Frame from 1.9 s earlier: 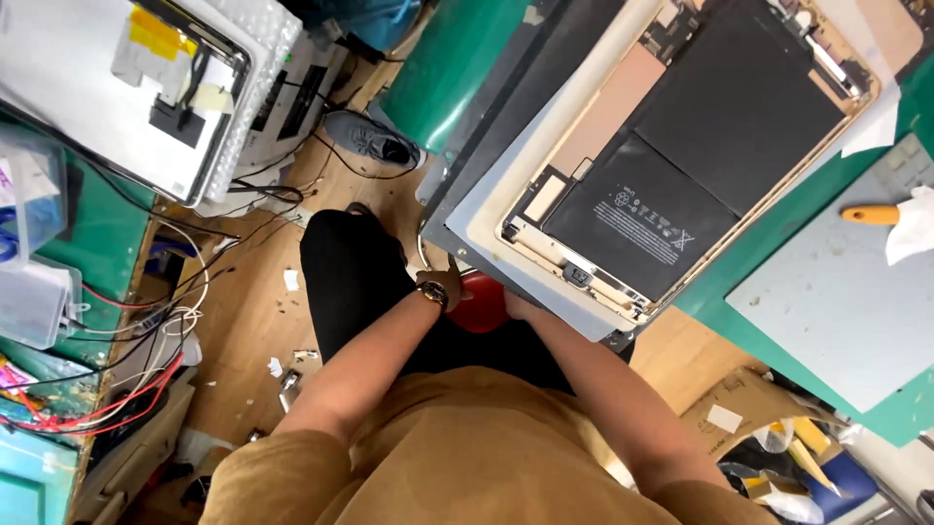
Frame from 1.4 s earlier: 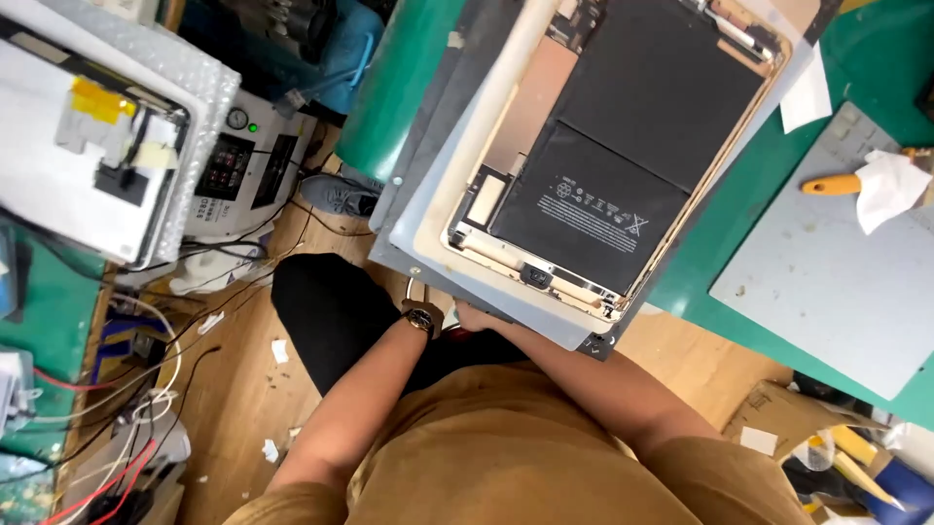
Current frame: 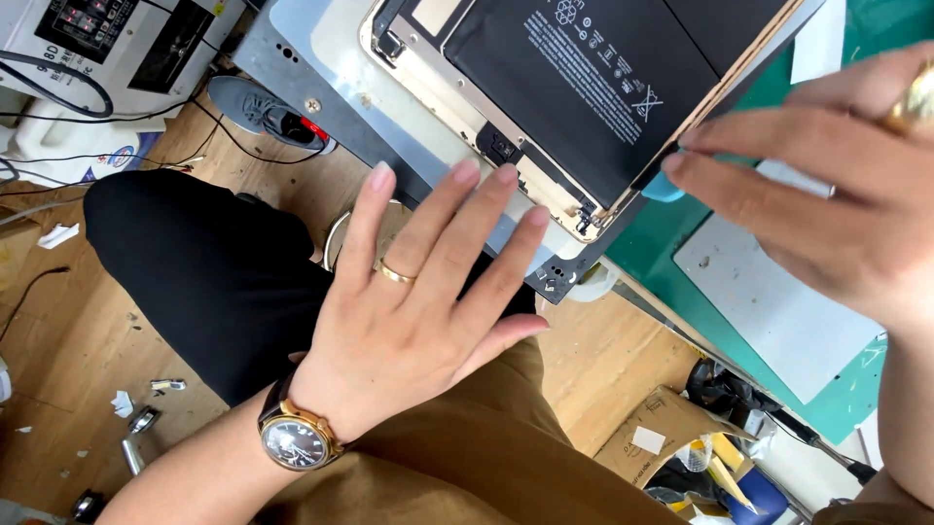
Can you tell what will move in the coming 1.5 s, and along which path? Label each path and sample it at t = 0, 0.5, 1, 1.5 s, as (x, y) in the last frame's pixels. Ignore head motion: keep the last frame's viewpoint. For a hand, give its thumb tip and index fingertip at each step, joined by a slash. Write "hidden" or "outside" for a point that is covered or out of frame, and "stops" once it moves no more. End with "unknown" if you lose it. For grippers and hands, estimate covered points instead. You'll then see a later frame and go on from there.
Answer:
left hand: (562, 311)/(539, 212) (376, 56)/outside (366, 17)/(365, 16) (353, 21)/(338, 5)
right hand: (726, 143)/(678, 162) (688, 185)/(682, 194) (685, 173)/(675, 201) (681, 182)/(671, 203)

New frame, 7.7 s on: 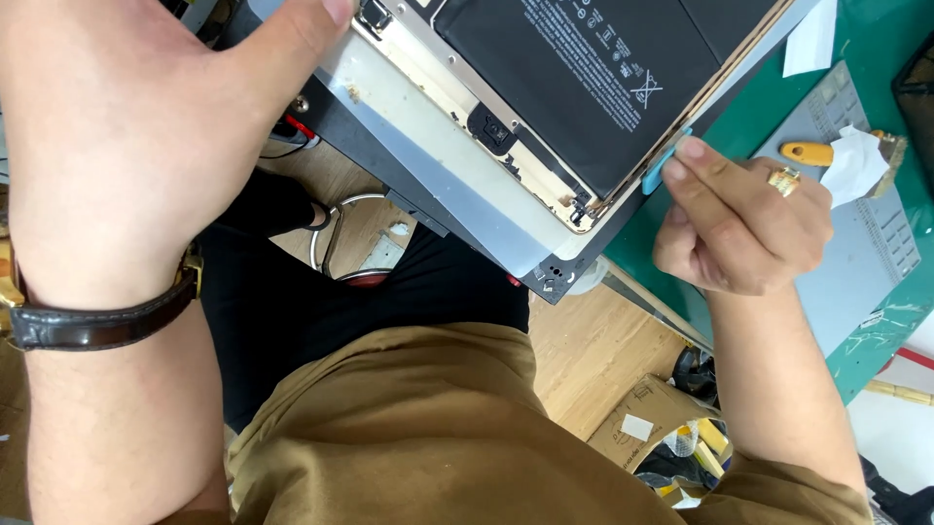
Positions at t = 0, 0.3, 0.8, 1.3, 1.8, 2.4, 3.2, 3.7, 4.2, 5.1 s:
open tablet housing with black battery: (584, 58) (597, 98) stops
blue-handled razor scraper: (661, 163) (661, 173) (711, 190) (711, 179) (669, 189) (650, 200) (642, 190) (646, 200) (701, 132) (693, 134)
left hand: (261, 10)/outside (130, 155)/(130, 103) (110, 215)/(102, 171) (289, 327)/(260, 278) (581, 339)/(553, 251) (593, 329)/(551, 236) (582, 300)/(542, 237) (589, 301)/(547, 238) (583, 296)/(543, 241) (578, 290)/(540, 242)
right hand: (694, 197)/(666, 174) (649, 211)/(681, 166) (752, 203)/(723, 172) (736, 173)/(720, 167) (709, 189)/(681, 169) (669, 214)/(659, 211) (644, 236)/(642, 205) (655, 234)/(653, 206) (750, 118)/(709, 119) (723, 139)/(702, 147)

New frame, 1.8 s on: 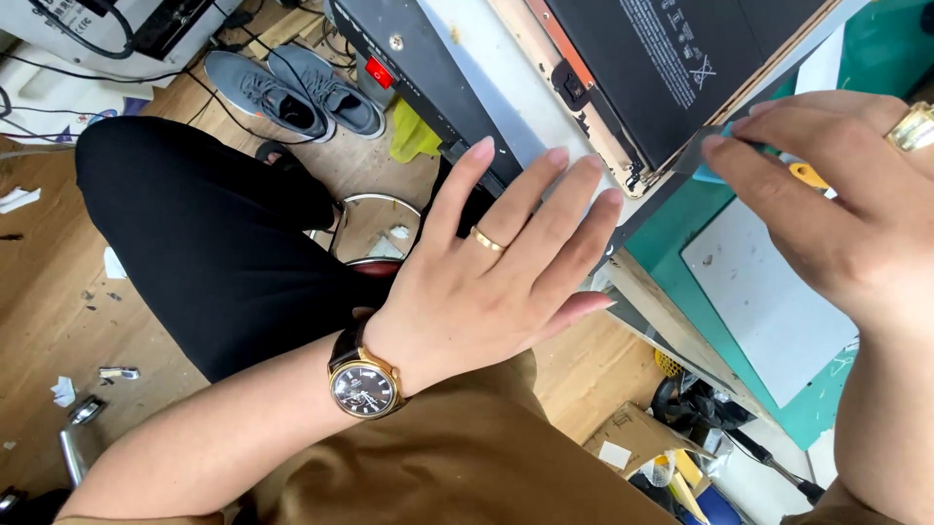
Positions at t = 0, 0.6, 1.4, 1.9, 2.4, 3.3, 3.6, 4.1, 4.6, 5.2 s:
blue-handled razor scraper: (708, 156) (689, 166) (674, 167) (679, 173) (735, 112) (721, 121) (717, 123) (716, 122) (715, 121) (759, 125)
left hand: (625, 286)/(605, 197) (633, 282)/(601, 187) (632, 242)/(598, 181) (637, 245)/(602, 183) (632, 240)/(598, 186) (623, 239)/(594, 188) (627, 240)/(593, 187) (626, 240)/(594, 188) (625, 243)/(592, 187) (626, 286)/(605, 194)
right hand: (746, 155)/(720, 138) (707, 179)/(696, 178) (673, 211)/(672, 182) (687, 206)/(685, 180) (782, 97)/(743, 100) (749, 128)/(730, 132) (746, 127)/(726, 131) (737, 127)/(723, 130) (738, 129)/(720, 133) (798, 138)/(773, 129)

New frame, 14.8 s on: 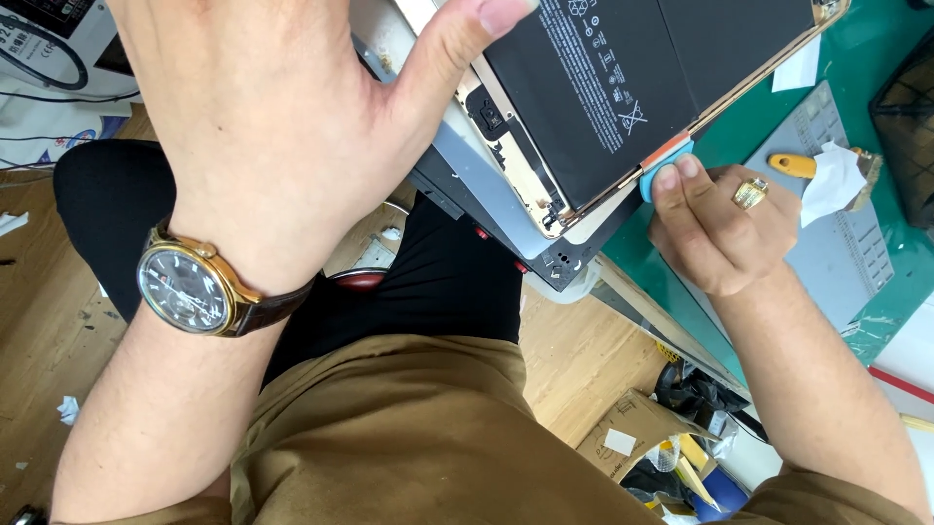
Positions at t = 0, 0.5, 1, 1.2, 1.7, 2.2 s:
blue-handled razor scraper: (664, 165) (678, 161) (636, 185) (626, 191) (621, 197) (628, 202)
right hand: (681, 176)/(661, 180) (712, 182)/(682, 167) (657, 183)/(641, 191) (634, 202)/(627, 207) (624, 199)/(624, 211) (659, 201)/(641, 206)

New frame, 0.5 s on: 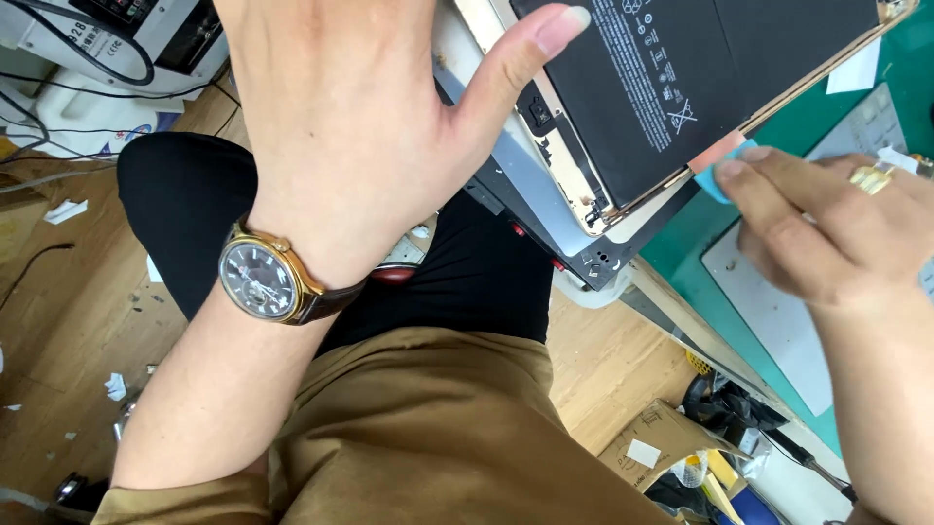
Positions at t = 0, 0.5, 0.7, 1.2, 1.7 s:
blue-handled razor scraper: (721, 166) (678, 190) (666, 196) (660, 201) (669, 206)
right hand: (757, 188)/(726, 172) (699, 188)/(682, 196) (674, 207)/(667, 211) (663, 203)/(663, 216) (701, 206)/(683, 210)

